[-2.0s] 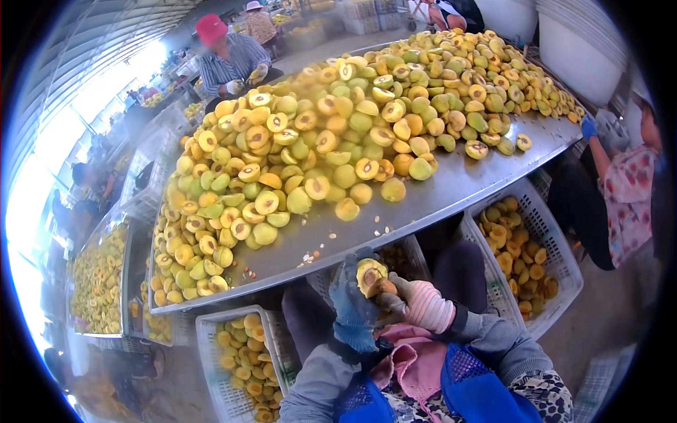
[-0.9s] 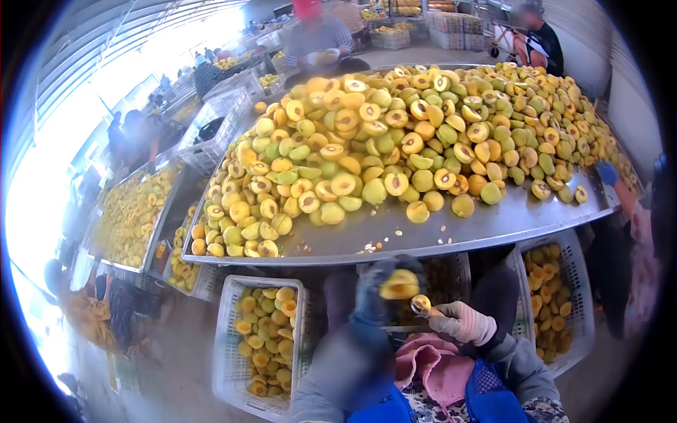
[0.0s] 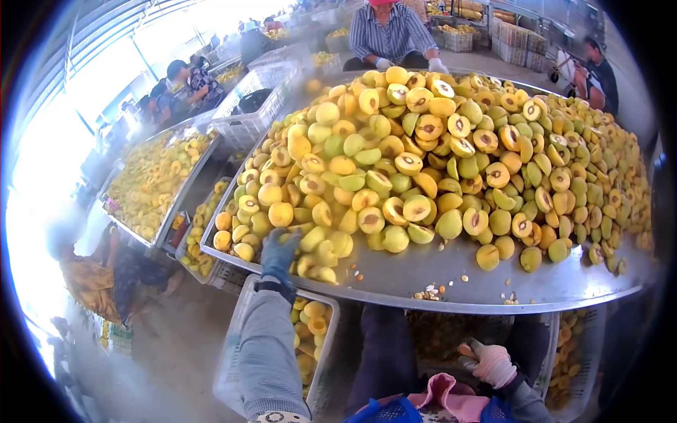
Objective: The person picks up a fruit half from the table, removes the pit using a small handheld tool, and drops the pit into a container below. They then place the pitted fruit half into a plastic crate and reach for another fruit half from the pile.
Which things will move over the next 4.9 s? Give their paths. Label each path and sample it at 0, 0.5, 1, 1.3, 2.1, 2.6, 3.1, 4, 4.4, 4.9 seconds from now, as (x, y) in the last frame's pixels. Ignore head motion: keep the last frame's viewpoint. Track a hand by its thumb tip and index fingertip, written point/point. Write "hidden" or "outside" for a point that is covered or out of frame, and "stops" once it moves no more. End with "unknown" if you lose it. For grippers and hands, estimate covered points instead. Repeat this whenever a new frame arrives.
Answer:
small pitting tool with wooden handle: (465, 350) (471, 356) (467, 356) (457, 354) (479, 360) (474, 357) (456, 373) (491, 372) (473, 371) (477, 378)
yellow peach half: hidden hidden hidden hidden (409, 254) (447, 333) (449, 365) hidden hidden hidden
left hand: (300, 231)/(285, 233) (446, 251)/(415, 228) (313, 237)/(283, 223) (356, 256)/(333, 246) (409, 248)/(402, 234) (454, 336)/(443, 307) (432, 349)/(459, 337) (299, 353)/(272, 341) (408, 282)/(396, 249) (401, 264)/(394, 243)
right hand: (462, 364)/(470, 342) (468, 368)/(475, 347) (464, 369)/(473, 351) (455, 366)/(461, 350) (474, 372)/(481, 357) (472, 375)/(476, 346) (455, 387)/(444, 373) (479, 386)/(476, 375) (471, 385)/(465, 374) (471, 394)/(476, 371)

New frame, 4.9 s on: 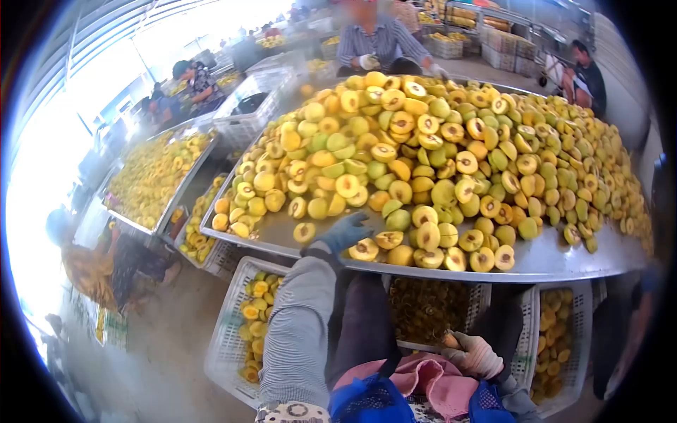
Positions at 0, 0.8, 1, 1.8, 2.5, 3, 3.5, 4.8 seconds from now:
small pitting tool with wooden handle: (450, 341) (444, 297) (447, 301) (443, 330) (436, 322) (438, 293) (444, 310) (447, 316)
yellow peach half: (363, 250) (419, 273) (442, 288) (456, 313) hidden hidden hidden hidden
yellow peach half: (337, 248) (337, 248) (337, 248) (337, 248) (338, 240) (400, 262) (439, 298) hidden
yellow peach half: hidden (384, 243) (384, 243) (384, 243) (384, 243) (384, 243) (384, 243) (407, 232)
left hand: (374, 234)/(370, 219) (428, 273)/(414, 251) (451, 289)/(439, 268) (450, 283)/(462, 294) (345, 245)/(323, 235) (393, 248)/(398, 237) (452, 295)/(444, 275) (408, 241)/(400, 219)
right hand: (444, 355)/(449, 335) (442, 313)/(449, 285) (446, 315)/(455, 291) (443, 339)/(427, 339) (434, 331)/(440, 316) (438, 309)/(441, 286) (441, 324)/(442, 310) (446, 322)/(445, 310)

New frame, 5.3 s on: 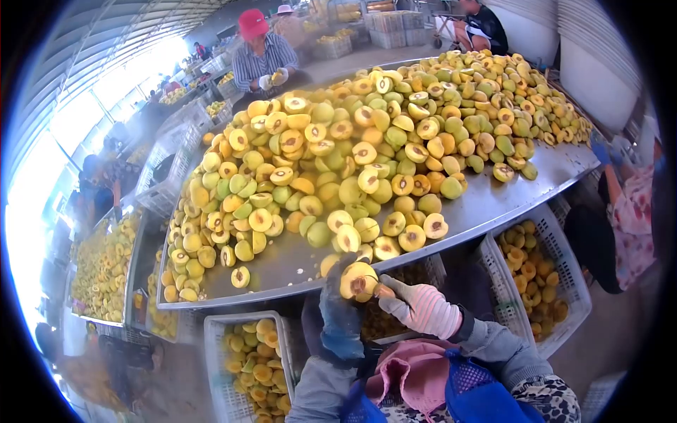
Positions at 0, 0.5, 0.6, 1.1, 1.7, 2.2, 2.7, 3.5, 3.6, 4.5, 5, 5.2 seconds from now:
small pitting tool with wooden handle: (380, 290) (383, 306) (383, 313) (381, 331) (399, 301) (397, 291) (386, 287) (389, 308) (386, 309) (405, 300) (386, 282) (384, 290)
yellow peach half: (359, 281) (369, 295) (371, 300) (383, 320) hidden hidden hidden hidden hidden hidden hidden hidden
orange-yellow peach half: (330, 264) (330, 264) (330, 264) (330, 264) (330, 264) (311, 255) (366, 284) (382, 294) (385, 298) hidden hidden hidden
pale yellow peach half: (348, 238) (348, 238) (348, 238) (348, 238) (348, 238) (348, 238) (348, 238) (348, 238) (348, 238) (353, 236) (363, 273) (364, 282)
left hand: (356, 275)/(352, 257) (368, 288)/(364, 272) (362, 286)/(371, 276) (374, 301)/(391, 299) (329, 277)/(308, 261) (313, 262)/(309, 245) (352, 275)/(357, 257) (362, 272)/(385, 277) (369, 275)/(390, 282) (358, 240)/(344, 233) (370, 267)/(359, 250) (375, 275)/(355, 255)
right hand: (383, 302)/(384, 283) (383, 321)/(379, 309) (382, 321)/(378, 322) (383, 337)/(378, 343) (398, 306)/(401, 298) (396, 297)/(390, 289) (387, 296)/(385, 284) (386, 317)/(382, 325) (387, 319)/(384, 328) (404, 306)/(402, 299) (387, 292)/(386, 272) (385, 300)/(385, 285)

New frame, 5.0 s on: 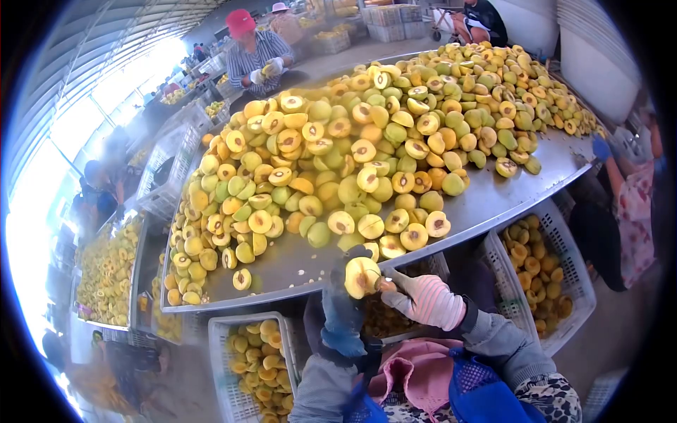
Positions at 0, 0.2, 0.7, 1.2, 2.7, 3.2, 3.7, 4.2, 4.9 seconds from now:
small pitting tool with wooden handle: (386, 286) (384, 293) (381, 321) (408, 309) (403, 292) (405, 305) (404, 315) (406, 320) (415, 300)
pale yellow peach half: (362, 277) (362, 288) (380, 304) hidden hidden hidden hidden hidden hidden
yellow peach half: (368, 252) (368, 252) (368, 252) (368, 252) (384, 286) (391, 293) (404, 298) hidden hidden
left hand: (369, 271)/(357, 253) (373, 280)/(353, 259) (350, 275)/(382, 279) (337, 276)/(316, 268) (399, 281)/(374, 263) (391, 283)/(387, 271) (397, 290)/(411, 285) (277, 324)/(267, 318) (390, 240)/(377, 235)
right hand: (386, 295)/(386, 275) (384, 304)/(386, 288) (388, 324)/(380, 341) (408, 313)/(406, 311) (406, 301)/(411, 291) (404, 315)/(399, 312) (405, 319)/(394, 330) (405, 328)/(407, 319) (416, 310)/(416, 292)

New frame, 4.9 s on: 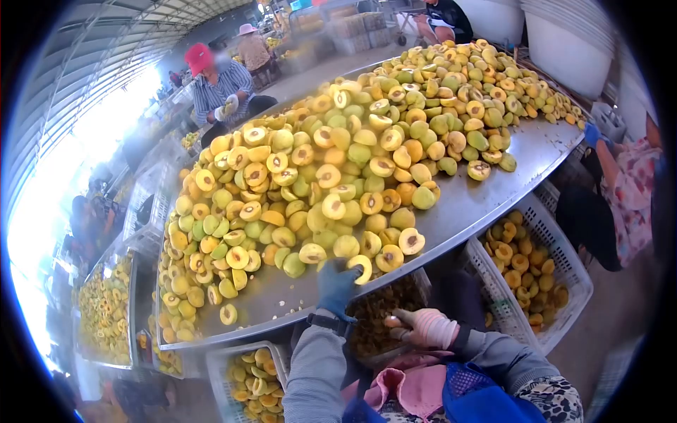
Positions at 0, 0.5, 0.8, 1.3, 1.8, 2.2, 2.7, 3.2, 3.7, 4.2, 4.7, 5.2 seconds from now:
small pitting tool with wooden handle: (392, 321) (367, 307) (369, 311) (358, 354) (378, 338) (383, 318) (364, 320) (363, 347) (381, 334) (379, 313) (362, 319) (369, 329)
yellow peach half: (360, 269) (342, 297) (348, 307) (341, 333) hidden hidden hidden hidden hidden hidden hidden hidden
yellow-green peach half: (325, 271) (325, 271) (325, 271) (325, 271) (330, 267) (324, 281) (338, 324) (351, 342) hidden hidden hidden hidden
yellow peach half: (312, 254) (312, 254) (312, 254) (312, 254) (312, 254) (312, 254) (312, 254) (312, 254) (312, 254) (328, 280) (330, 316) (340, 339)
left hand: (361, 265)/(349, 261) (349, 293)/(327, 274) (344, 297)/(344, 283) (309, 315)/(333, 316) (341, 285)/(325, 262) (327, 279)/(318, 267) (354, 316)/(339, 299) (331, 314)/(358, 310) (280, 320)/(248, 308) (335, 278)/(328, 257) (308, 305)/(326, 291) (350, 314)/(345, 304)
right hand: (395, 332)/(394, 313) (369, 319)/(370, 296) (370, 324)/(372, 309) (369, 359)/(360, 366) (378, 342)/(374, 345) (386, 325)/(380, 325) (367, 331)/(364, 320) (368, 352)/(364, 366) (381, 339)/(381, 345) (381, 321)/(378, 320) (363, 331)/(365, 303) (371, 343)/(369, 321)

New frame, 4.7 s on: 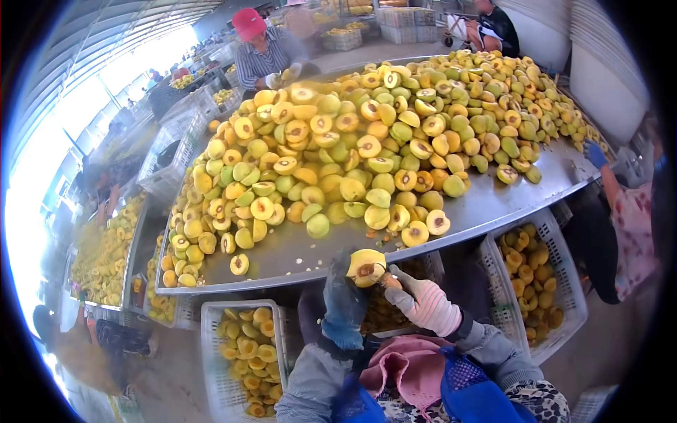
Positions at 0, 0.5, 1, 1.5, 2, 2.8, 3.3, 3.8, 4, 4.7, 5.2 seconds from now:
small pitting tool with wooden handle: (389, 281) (392, 294) (393, 302) (405, 313) (403, 310) (398, 282) (398, 287) (402, 282) (400, 286) (388, 319) (388, 315)
yellow peach half: (366, 268) (384, 284) (397, 289) hidden hidden hidden hidden hidden hidden hidden hidden
yellow peach half: (377, 217) (377, 217) (377, 217) (377, 217) (379, 239) (381, 270) (386, 274) (385, 272) (386, 275) (322, 293) hidden
yellow peach half: (398, 218) (398, 218) (398, 218) (398, 218) (401, 215) (372, 243) stops
left hand: (338, 258)/(357, 249) (385, 270)/(380, 260) (373, 268)/(392, 267) (273, 300)/(257, 290) (390, 217)/(374, 206) (379, 259)/(381, 243) (383, 259)/(389, 248) (382, 260)/(383, 247) (371, 257)/(386, 248) (323, 283)/(326, 277) (327, 240)/(319, 214)
right hand: (390, 292)/(393, 268) (392, 308)/(392, 286) (389, 314)/(379, 318) (408, 326)/(410, 309) (403, 320)/(404, 307) (399, 296)/(403, 273) (397, 300)/(401, 284) (403, 294)/(403, 277) (400, 296)/(398, 283) (389, 327)/(385, 323) (388, 321)/(392, 310)

